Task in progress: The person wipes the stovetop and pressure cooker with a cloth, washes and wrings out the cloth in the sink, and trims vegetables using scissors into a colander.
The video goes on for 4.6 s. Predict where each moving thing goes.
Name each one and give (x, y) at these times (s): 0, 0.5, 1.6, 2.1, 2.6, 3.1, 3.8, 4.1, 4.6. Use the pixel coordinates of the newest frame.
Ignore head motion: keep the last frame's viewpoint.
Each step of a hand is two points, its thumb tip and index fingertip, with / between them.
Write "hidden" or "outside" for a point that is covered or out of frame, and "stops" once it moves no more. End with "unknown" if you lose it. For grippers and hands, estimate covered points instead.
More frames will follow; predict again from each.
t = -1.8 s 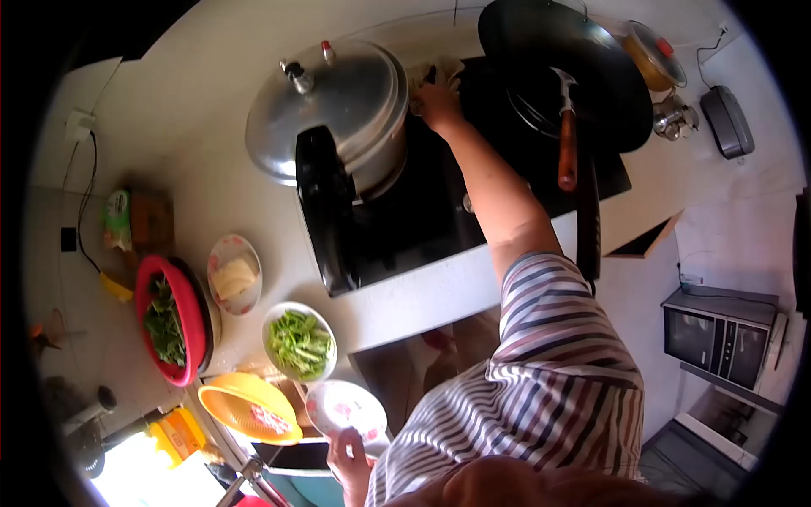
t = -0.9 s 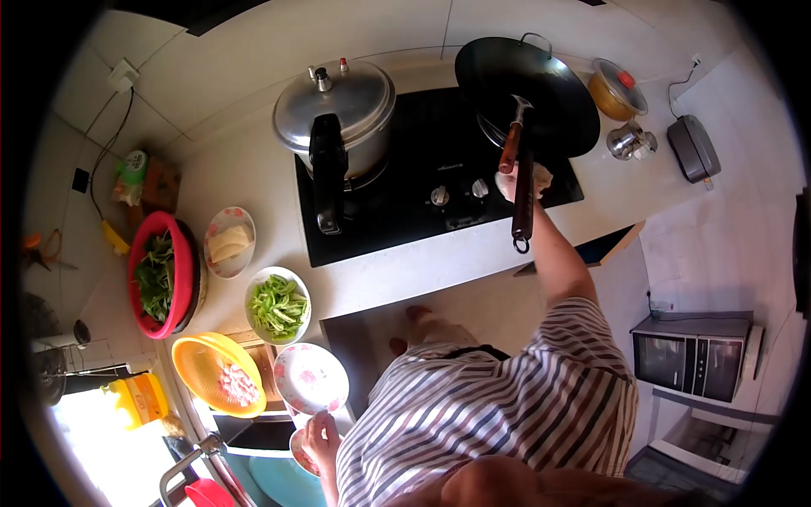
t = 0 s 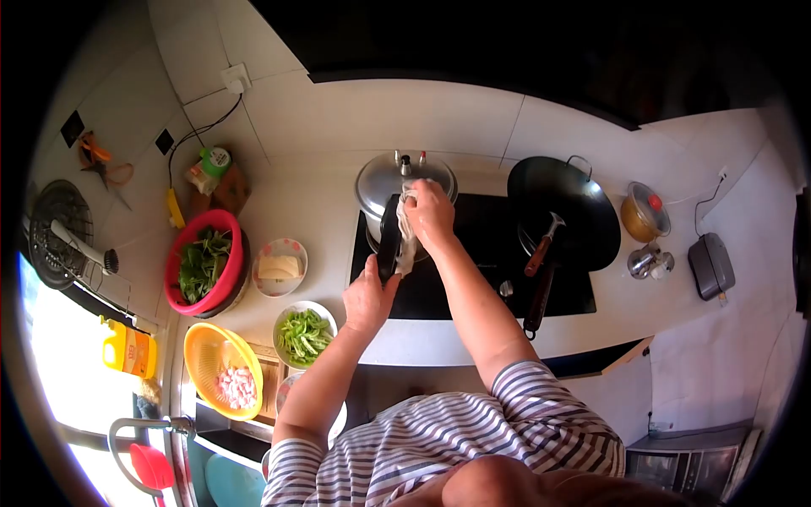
large beige dishcloth: (407, 231) (456, 174) (323, 210) (328, 268) (327, 274) (318, 275) (282, 278) (280, 299) (252, 305)
floral dish with pale food slab: (280, 266) (280, 266) (280, 266) (280, 266) (285, 260) (290, 241) stops
bowl of sliced green peppers: (304, 335) (304, 335) (304, 335) (304, 335) (304, 335) (305, 335) (276, 376) (272, 416) (278, 420)
left hand: (397, 276)/(372, 254) (392, 276)/(369, 256) (338, 351)/(319, 330) (275, 366)/(264, 358) (268, 287)/(261, 284) (277, 335)/(279, 337) (249, 393)/(253, 388) (251, 439)/(252, 429) (259, 448)/(258, 438)
right hand: (411, 195)/(415, 185) (432, 144)/(434, 146) (311, 183)/(306, 183) (330, 275)/(332, 271) (324, 290)/(325, 283) (320, 292)/(320, 281) (257, 296)/(250, 284) (257, 332)/(249, 327) (241, 343)/(228, 338)

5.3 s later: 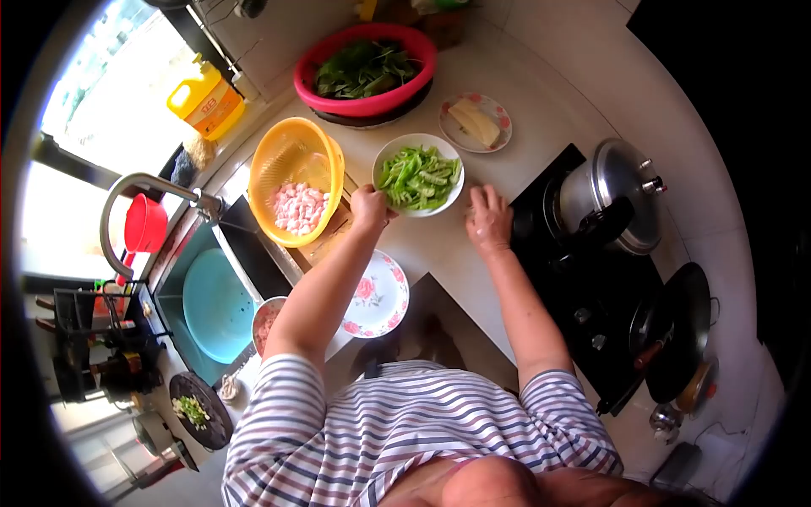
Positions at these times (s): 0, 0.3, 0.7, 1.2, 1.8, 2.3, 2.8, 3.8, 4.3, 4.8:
large beige dishcloth: (476, 193) (467, 182) (405, 222) hidden hidden (324, 278) (336, 345) (212, 316) (218, 309) (218, 255)
small twisted rag: (228, 387) (228, 387) (228, 387) (228, 387) (228, 387) (228, 387) (232, 386) (216, 413) (251, 397) (248, 400)
bowl of sliced green peppers: (418, 175) (413, 159) stops
empty white floral bowl: (371, 294) (371, 294) (365, 293) (394, 258) (423, 238) stops
floral bowl of sliced meat: (270, 326) (270, 326) (270, 326) (270, 326) (270, 326) (279, 343) (272, 346) stops
left hand: (380, 194)/(388, 191) (384, 178)/(391, 178) (355, 262)/(352, 254) (357, 236)/(355, 239) (386, 237)/(388, 236) (264, 339)/(258, 334) (228, 400)/(220, 391) (210, 431)/(201, 427) (235, 410)/(236, 404) (205, 368)/(205, 358)
right hand: (471, 217)/(472, 192) (466, 217)/(465, 197) (423, 253)/(412, 243) (395, 287)/(389, 268) (360, 325)/(347, 320) (345, 287)/(333, 275) (352, 360)/(344, 351) (195, 304)/(195, 298) (192, 275)/(196, 271) (201, 235)/(203, 220)

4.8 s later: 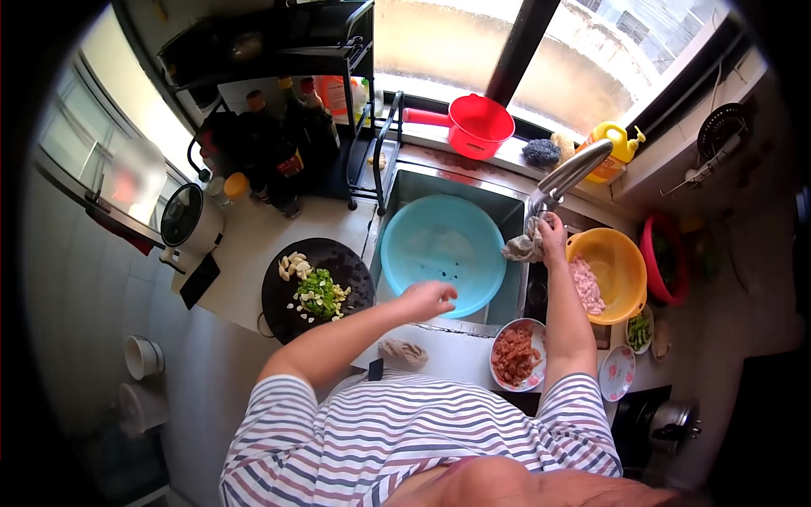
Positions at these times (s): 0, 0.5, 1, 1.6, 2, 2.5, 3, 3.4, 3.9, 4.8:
large beige dishcloth: (525, 245) (522, 254) (481, 222) (484, 265) (489, 261) (484, 252) (493, 255) (505, 246) (496, 251) (477, 238)
left hand: (451, 308)/(452, 298) (538, 218)/(537, 228) (482, 220)/(485, 220) (488, 237)/(489, 244) (501, 239)/(500, 242) (480, 213)/(479, 223) (492, 231)/(492, 230) (484, 270)/(487, 263) (510, 230)/(504, 224) (483, 223)/(487, 230)
right hand: (540, 222)/(544, 214) (532, 240)/(532, 229) (490, 219)/(494, 212) (495, 245)/(494, 246) (498, 235)/(494, 234) (502, 219)/(497, 221) (524, 215)/(518, 221) (543, 203)/(538, 205) (503, 248)/(504, 238) (490, 231)/(492, 230)

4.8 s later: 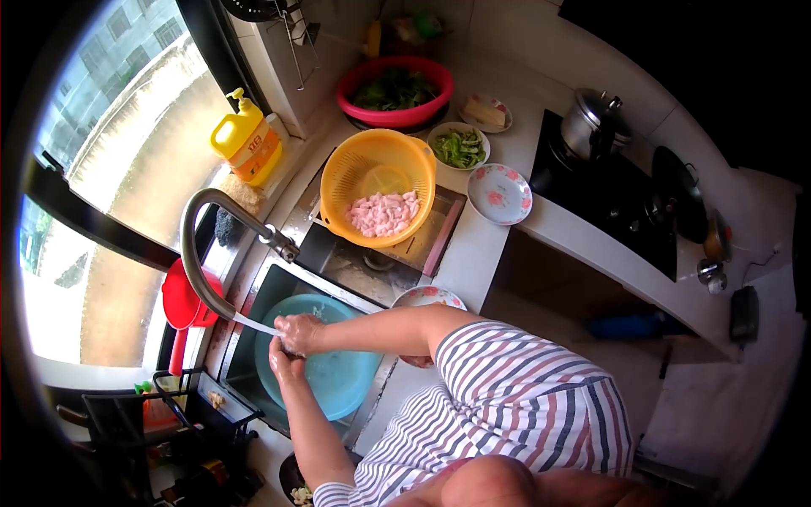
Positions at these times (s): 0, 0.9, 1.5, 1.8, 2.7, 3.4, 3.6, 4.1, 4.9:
large beige dishcloth: (290, 347) (300, 347) (312, 328) (322, 347) (316, 356) (313, 346) (310, 332) (304, 327) (273, 344)
left hand: (278, 332)/(285, 329) (288, 337)/(291, 335) (305, 336)/(295, 330) (317, 357)/(309, 349) (309, 364)/(302, 358) (308, 352)/(302, 346) (306, 337)/(300, 332) (301, 329)/(294, 322) (239, 343)/(235, 335)
right hand: (283, 337)/(284, 330) (292, 341)/(293, 334) (365, 282)/(366, 278) (448, 152)/(460, 125) (467, 136)/(465, 128) (452, 136)/(447, 130) (458, 120)/(457, 119) (323, 251)/(318, 240) (269, 318)/(279, 350)

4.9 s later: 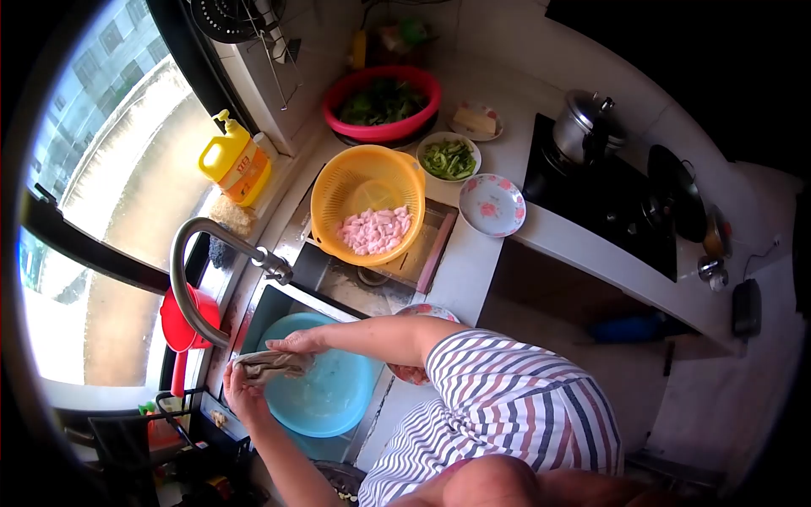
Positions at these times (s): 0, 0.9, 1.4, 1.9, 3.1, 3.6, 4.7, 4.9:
large beige dishcloth: (270, 366) (273, 381) (294, 365) (292, 396) (293, 439) outside (288, 498) outside
left hand: (237, 366)/(233, 359) (278, 388)/(271, 369) (298, 373)/(294, 372) (279, 402)/(274, 388) (274, 434)/(262, 426) outside/(247, 487) outside/(158, 454) (164, 442)/(155, 430)
right hand: (265, 342)/(276, 371) (289, 404)/(287, 399) (299, 377)/(298, 375) (283, 391)/(292, 393) (261, 463)/(260, 458) (175, 433)/(171, 406) outside/(234, 496) outside

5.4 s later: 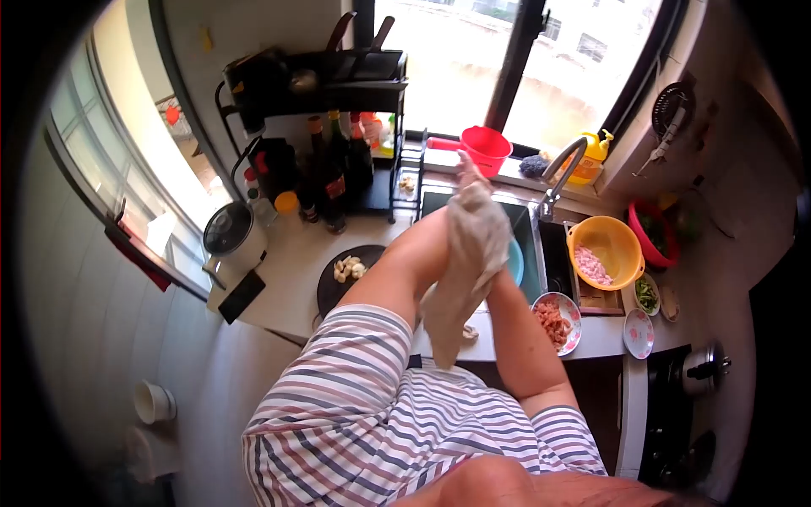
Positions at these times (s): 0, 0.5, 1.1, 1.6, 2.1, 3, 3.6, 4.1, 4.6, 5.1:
large beige dishcloth: (466, 260) (473, 295) (266, 252) (309, 247) (425, 223) (370, 198) (336, 221) (230, 289) (215, 249) (251, 201)
black smartphone: (241, 297) (241, 297) (241, 297) (241, 297) (241, 297) (230, 279) (254, 259) (242, 233) stops
left hand: (479, 189)/(470, 181) (460, 275)/(468, 260) (267, 253)/(263, 238) (365, 237)/(368, 236) (429, 226)/(432, 213) (236, 317)/(220, 291) (274, 306)/(262, 281) (241, 326)/(231, 317) (211, 268)/(196, 248) (220, 255)/(208, 237)
right hand: (452, 212)/(457, 202) (478, 284)/(477, 279) (459, 347)/(450, 345) (471, 345)/(465, 345) (443, 231)/(440, 223) (374, 200)/(377, 195) (345, 213)/(345, 199) (234, 305)/(227, 299) (217, 257)/(213, 247) (259, 200)/(258, 192)

